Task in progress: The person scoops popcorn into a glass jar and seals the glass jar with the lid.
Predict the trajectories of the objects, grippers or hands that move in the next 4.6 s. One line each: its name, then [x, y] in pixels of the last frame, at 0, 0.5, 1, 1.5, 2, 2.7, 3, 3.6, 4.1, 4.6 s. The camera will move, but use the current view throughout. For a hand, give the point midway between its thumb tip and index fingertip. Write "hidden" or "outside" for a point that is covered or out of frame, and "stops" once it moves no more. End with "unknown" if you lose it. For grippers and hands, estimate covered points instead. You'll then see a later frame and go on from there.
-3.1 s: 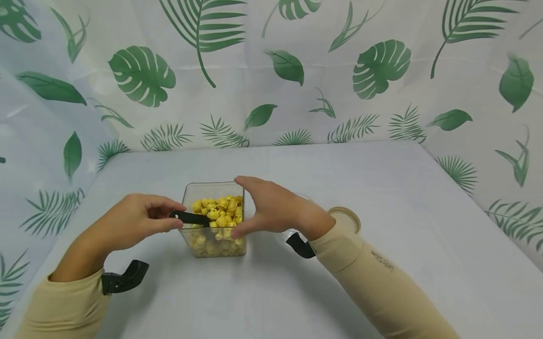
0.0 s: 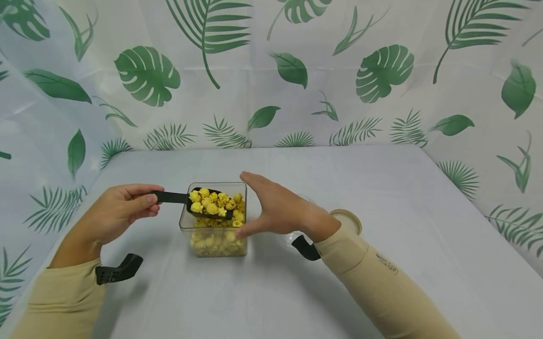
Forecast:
black plastic scoop: [194, 201] [198, 192] [212, 186] [229, 182] [246, 182] [265, 185] stops
left hand: [170, 195] [174, 185] [189, 179] [206, 172] [223, 170] [243, 173] [247, 173] [250, 173] [250, 172] [245, 172]
right hand: [248, 202] [283, 198] [305, 211] stops

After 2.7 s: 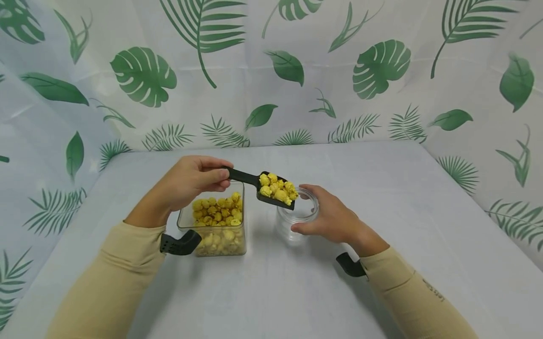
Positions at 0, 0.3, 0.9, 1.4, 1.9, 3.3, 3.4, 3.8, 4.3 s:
black plastic scoop: [262, 184] [266, 185] [268, 186] [268, 186] [264, 184] [184, 178] [181, 178] [176, 179] [183, 178]
left hand: [239, 172] [244, 172] [246, 172] [247, 171] [242, 171] [157, 162] [154, 161] [155, 158] [183, 157]
right hand: [305, 205] [305, 205] [305, 205] [305, 205] [304, 205] [248, 196] [243, 199] unknown

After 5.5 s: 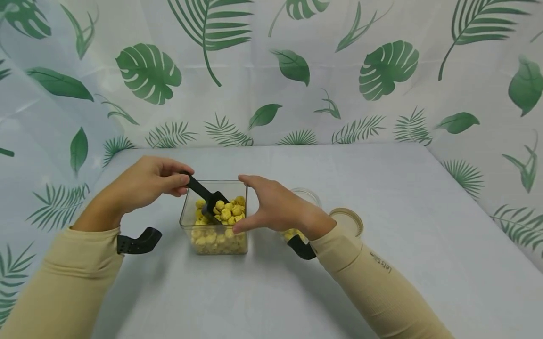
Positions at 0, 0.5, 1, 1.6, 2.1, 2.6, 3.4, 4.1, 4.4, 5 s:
black plastic scoop: [210, 198] [211, 201] [211, 203] [208, 198] [205, 194] [210, 192] [199, 191] [196, 185] [206, 183] [241, 175]
left hand: [202, 175] [203, 182] [198, 186] [192, 182] [186, 181] [189, 182] [178, 182] [173, 177] [182, 173] [216, 167]

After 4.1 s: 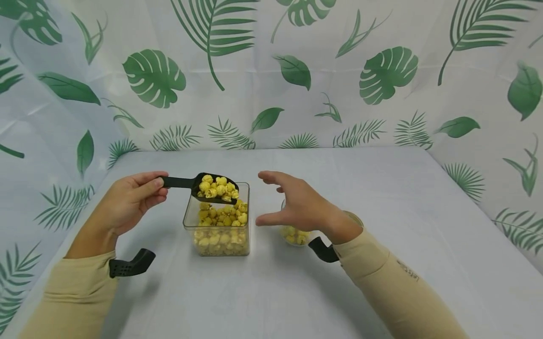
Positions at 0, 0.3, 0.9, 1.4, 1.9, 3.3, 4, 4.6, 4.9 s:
black plastic scoop: [199, 186] [209, 183] [243, 177] [265, 184] [271, 187] [263, 185] [207, 184] [193, 194] [194, 193]
left hand: [177, 178] [185, 174] [218, 168] [243, 173] [252, 175] [239, 168] [184, 166] [173, 171] [182, 166]
right hand: [266, 197] [288, 197] [307, 206] [308, 206] [308, 206] [309, 206] [279, 194] [247, 202] unknown

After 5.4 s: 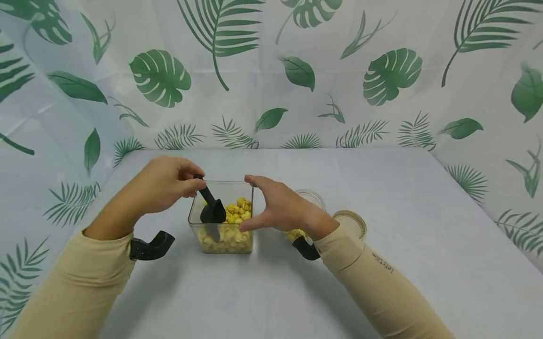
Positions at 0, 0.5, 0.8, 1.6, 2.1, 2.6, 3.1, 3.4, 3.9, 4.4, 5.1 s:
black plastic scoop: [211, 206] [213, 209] [209, 210] [218, 212] [217, 207] [216, 204] [211, 200] [210, 198] [215, 198] [206, 196] [205, 186]
left hand: [215, 180] [215, 187] [207, 192] [215, 198] [208, 192] [203, 191] [193, 189] [192, 188] [197, 188] [188, 188] [186, 179]

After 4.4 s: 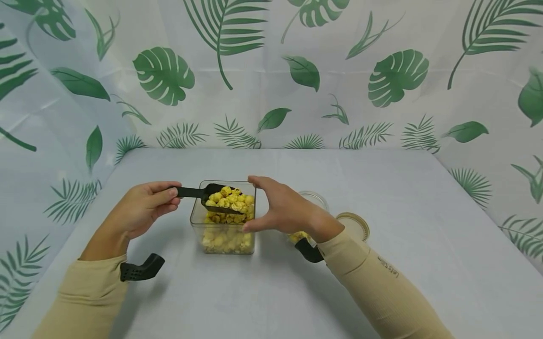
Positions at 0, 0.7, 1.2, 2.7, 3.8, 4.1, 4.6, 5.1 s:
black plastic scoop: [209, 196] [208, 185] [233, 178] [277, 187] [273, 186] [259, 186] [224, 180] [207, 178]
left hand: [191, 188] [189, 179] [212, 170] [260, 173] [255, 171] [240, 169] [203, 163] [186, 163]
right hand: [254, 200] [275, 197] [312, 201] [314, 207] [314, 207] [311, 203] [277, 198] [255, 200]

